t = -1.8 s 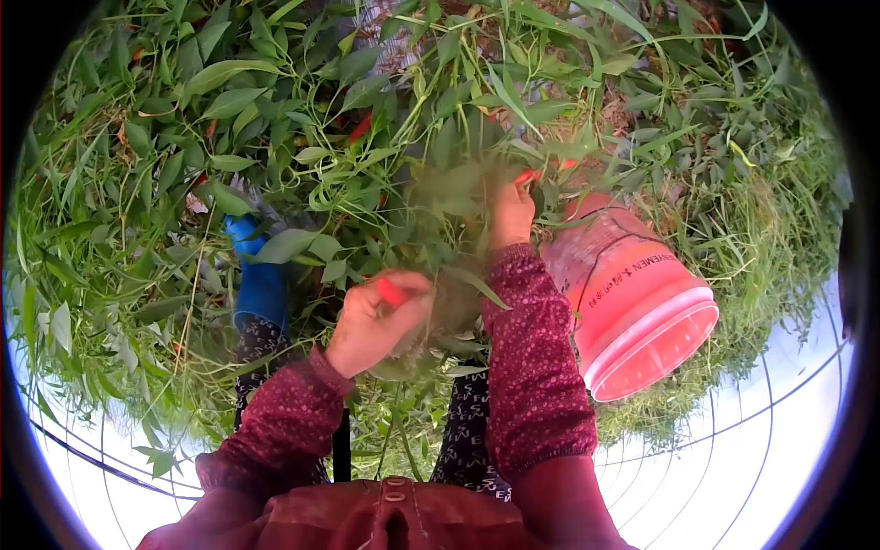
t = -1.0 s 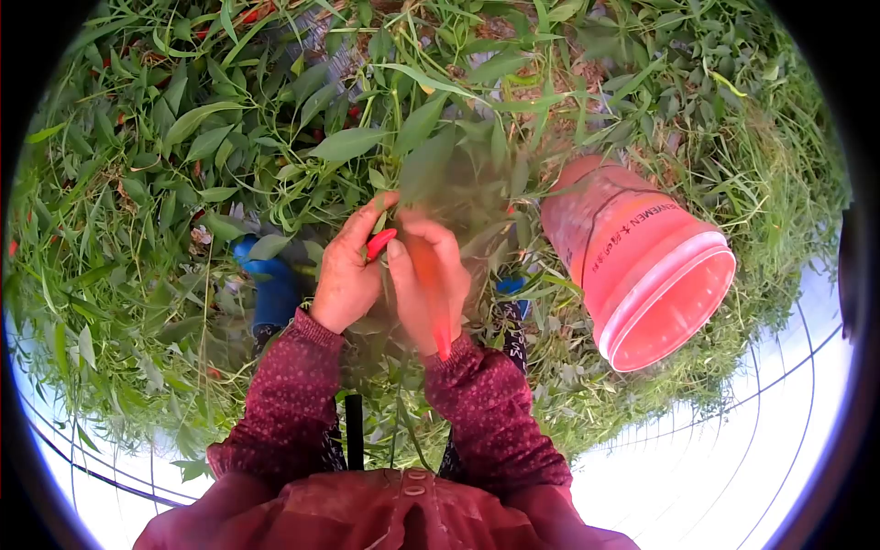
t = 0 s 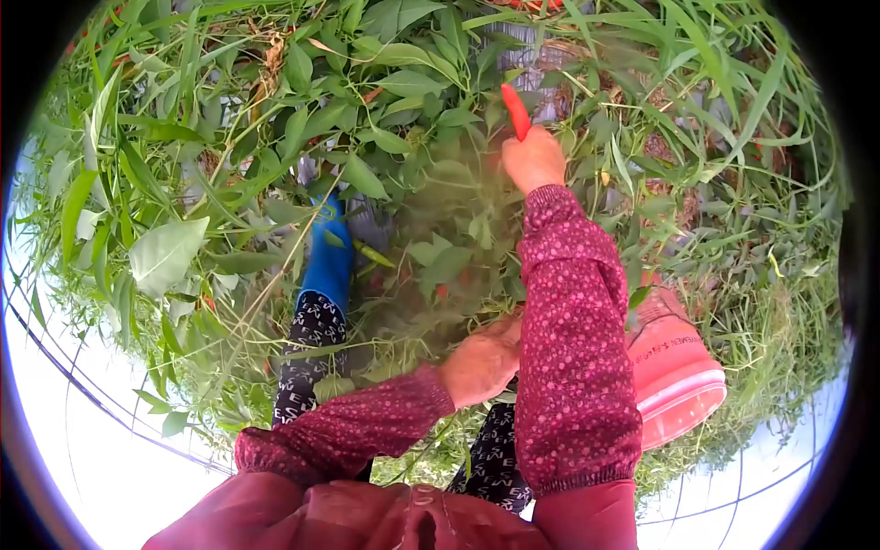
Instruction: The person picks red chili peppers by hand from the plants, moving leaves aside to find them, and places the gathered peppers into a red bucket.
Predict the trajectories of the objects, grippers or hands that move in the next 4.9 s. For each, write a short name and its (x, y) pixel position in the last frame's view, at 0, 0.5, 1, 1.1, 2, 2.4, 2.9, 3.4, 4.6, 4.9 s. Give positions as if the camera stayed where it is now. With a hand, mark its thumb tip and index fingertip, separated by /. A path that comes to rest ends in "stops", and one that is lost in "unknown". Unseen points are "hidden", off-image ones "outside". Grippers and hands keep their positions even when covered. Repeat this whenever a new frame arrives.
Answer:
bunch of red chili peppers: (516, 113) (509, 150) (527, 123) (567, 138) (550, 304) (522, 350) (551, 397) (555, 340) (496, 390) (452, 404)
red chili pepper: (523, 349) (514, 377) (512, 376) (511, 376) (480, 275) (490, 302) (461, 293) (531, 340) hidden hidden
left hand: (516, 364)/(543, 337) (499, 375)/(533, 341) (493, 375)/(520, 346) (491, 376)/(520, 348) (493, 290)/(499, 270) (501, 320)/(518, 282) (467, 283)/(487, 264) (515, 316)/(520, 291) (558, 251)/(570, 240) (645, 251)/(636, 240)
right hand: (509, 141)/(523, 141) (506, 175)/(511, 181) (510, 166)/(503, 161) (525, 167)/(519, 158) (515, 274)/(525, 251) (505, 302)/(519, 288) (486, 392)/(508, 372) (524, 367)/(528, 313) (504, 429)/(485, 398) (463, 425)/(449, 398)

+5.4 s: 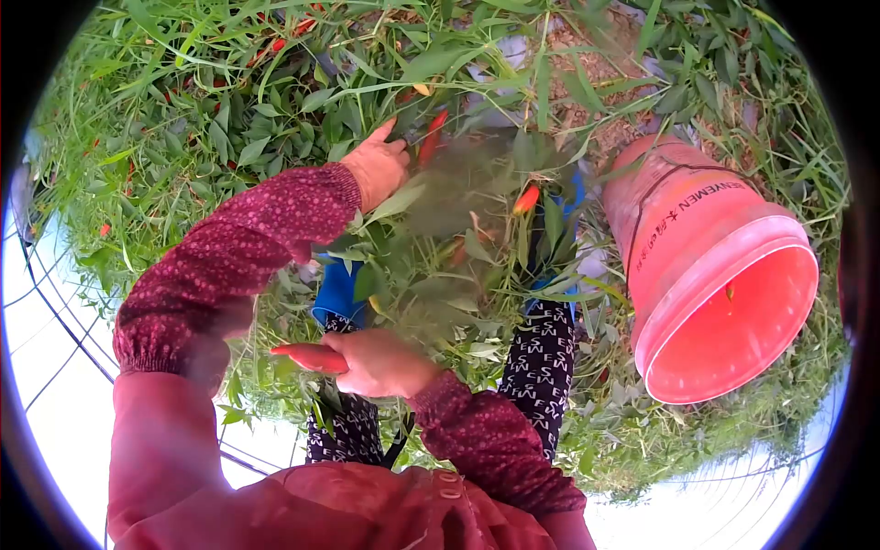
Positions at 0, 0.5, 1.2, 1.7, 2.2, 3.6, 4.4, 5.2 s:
bunch of red chili peppers: (312, 357) (318, 352) (310, 355) (309, 355) (327, 379) (280, 298) (278, 296) (281, 289)
red chili pepper: (432, 137) (439, 118) (416, 176) (408, 274) (396, 353) hidden hidden hidden
left hand: (380, 185)/(394, 174) (412, 171)/(421, 150) (375, 205)/(399, 178) (393, 237)/(417, 225) (390, 316)/(401, 295) (220, 204)/(215, 178) (262, 227)/(273, 216) (270, 225)/(266, 215)
right hand: (340, 377)/(332, 354) (335, 371)/(332, 348) (340, 373)/(334, 351) (340, 374)/(334, 353) (328, 378)/(329, 361) (273, 325)/(279, 290) (277, 326)/(277, 291) (272, 317)/(281, 285)

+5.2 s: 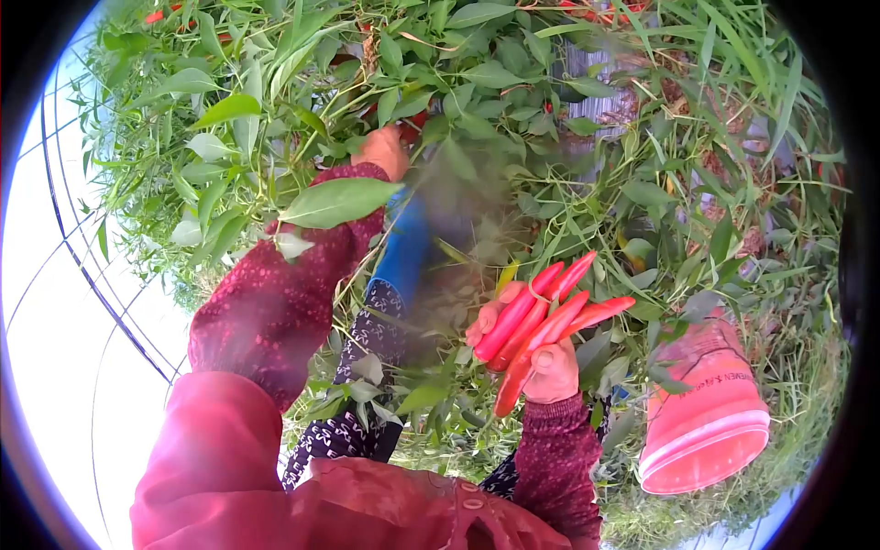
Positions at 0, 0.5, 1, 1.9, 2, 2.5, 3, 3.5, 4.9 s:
bunch of red chili peppers: (546, 319) (551, 318) (546, 306) (558, 307) (557, 307) (548, 301) (550, 308) (557, 313) (706, 519)
red chili pepper: (411, 128) (396, 163) (478, 261) (531, 282) (531, 281) (522, 279) (528, 282) (536, 285) hidden
red chili peppers: hidden hidden hidden hidden hidden hidden (392, 162) (355, 244) hidden
left hand: (398, 154)/(396, 138) (347, 206)/(342, 194) (394, 258)/(390, 252) (381, 175)/(384, 164) (375, 175)/(373, 166) (393, 139)/(397, 132) (362, 180)/(361, 173) (346, 286)/(341, 281) (652, 525)/(677, 514)
right hand: (542, 358)/(503, 293) (545, 355)/(513, 289) (539, 318)/(523, 269) (560, 319)/(539, 267) (560, 318)/(537, 268) (552, 309)/(530, 268) (560, 311)/(540, 267) (568, 321)/(547, 271) outside/(719, 472)

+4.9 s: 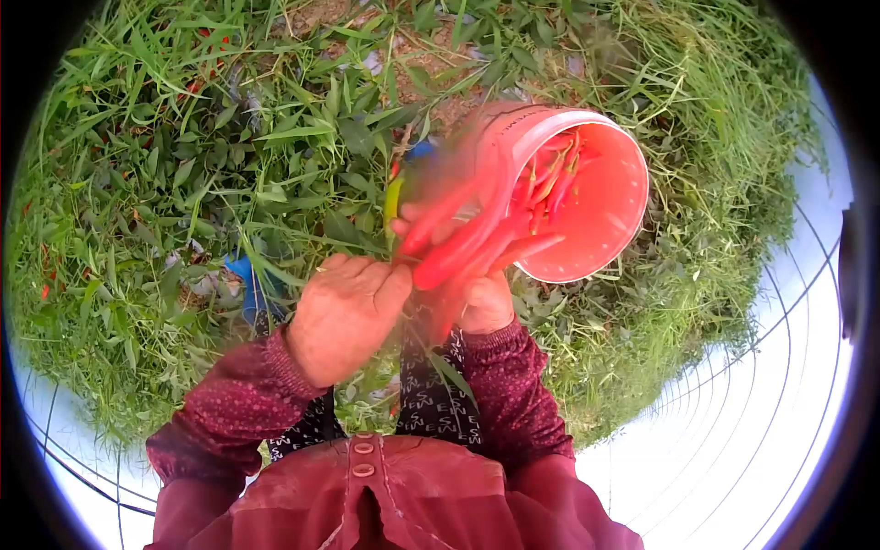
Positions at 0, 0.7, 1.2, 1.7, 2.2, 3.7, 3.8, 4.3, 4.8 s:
red chili peppers: hidden (514, 204) (439, 232) (494, 195) (268, 211) (227, 228) stops
left hand: (389, 301)/(400, 273) (473, 273)/(476, 262) (376, 315)/(382, 295) (345, 246)/(347, 218) (196, 145)/(185, 128) (153, 182)/(148, 168) (128, 161)/(120, 155) (160, 187)/(133, 185) (178, 216)/(172, 195)
right hand: (479, 290)/(436, 204) (515, 217)/(498, 203) (430, 243)/(420, 232) (492, 203)/(483, 182) (264, 236)/(265, 224) (228, 250)/(228, 243) stops

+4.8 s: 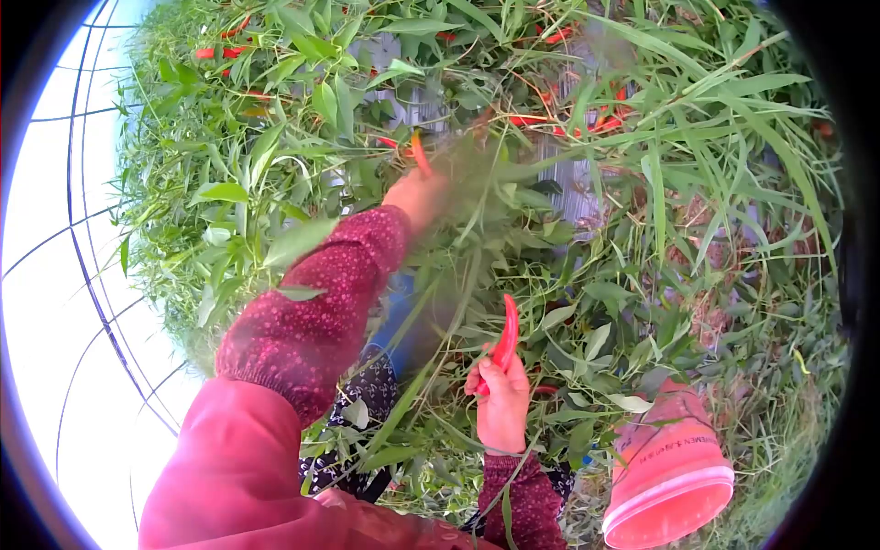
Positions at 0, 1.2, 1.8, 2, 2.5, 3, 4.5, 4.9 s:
red chili peppers: (506, 338) (487, 329) (486, 328) (488, 328) (487, 330) (523, 335) (505, 342) (492, 327)
red chili pepper: (389, 142) (389, 142) (389, 142) (388, 138) (386, 129) (450, 203) hidden hidden
left hand: (431, 210)/(444, 182) (421, 237)/(439, 202) (386, 169)/(392, 154) (395, 158)/(398, 154) (415, 153)/(408, 143) (454, 253)/(455, 236) (408, 42)/(408, 41) (363, 67)/(363, 59)
right hand: (488, 364)/(486, 350) (471, 352)/(471, 340) (470, 351)/(472, 341) (470, 351)/(472, 341) (470, 354)/(472, 343) (496, 358)/(498, 345) (493, 350)/(495, 332) (478, 335)/(487, 316)

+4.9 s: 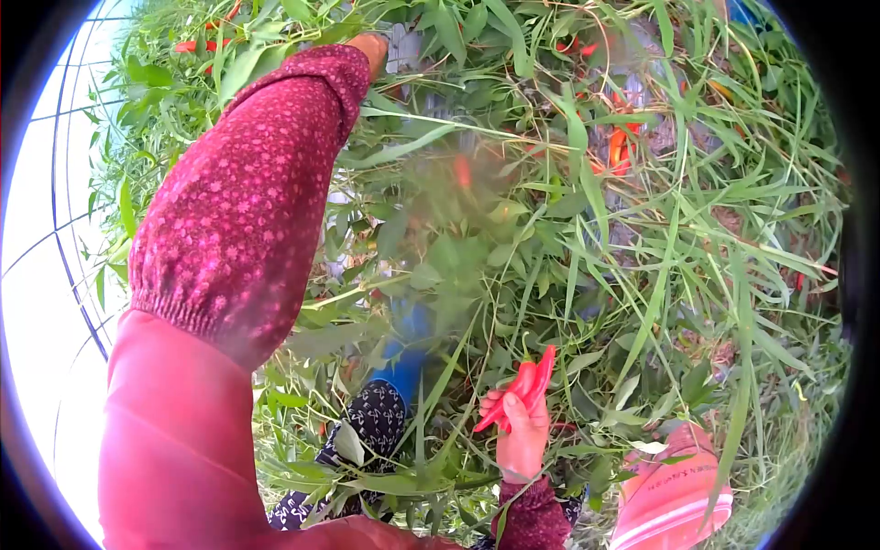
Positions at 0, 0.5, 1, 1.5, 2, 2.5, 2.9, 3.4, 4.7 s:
red plastic bucket: (671, 495) (671, 495) (671, 495) (671, 495) (671, 495) (671, 495) (671, 495) (671, 495) (699, 505)
red chili peppers: (524, 386) (508, 376) (518, 385) (524, 389) (529, 389) (537, 405) (556, 501) outside hidden
pair of red chili peppers: hidden hidden (399, 73) (428, 68) (416, 85) (391, 106) (321, 164) (627, 533) hidden
left hand: (371, 65)/(371, 54) (385, 86)/(366, 74) (381, 97)/(373, 84) (434, 88)/(407, 89) (417, 103)/(409, 96) (411, 111)/(400, 98) (332, 164)/(321, 150) outside/(609, 532) outside
right hand: (509, 397)/(517, 373) (496, 382)/(501, 369) (506, 393)/(508, 377) (517, 394)/(516, 384) (518, 395)/(518, 382) (527, 414)/(527, 397) (547, 518)/(567, 472) outside outside

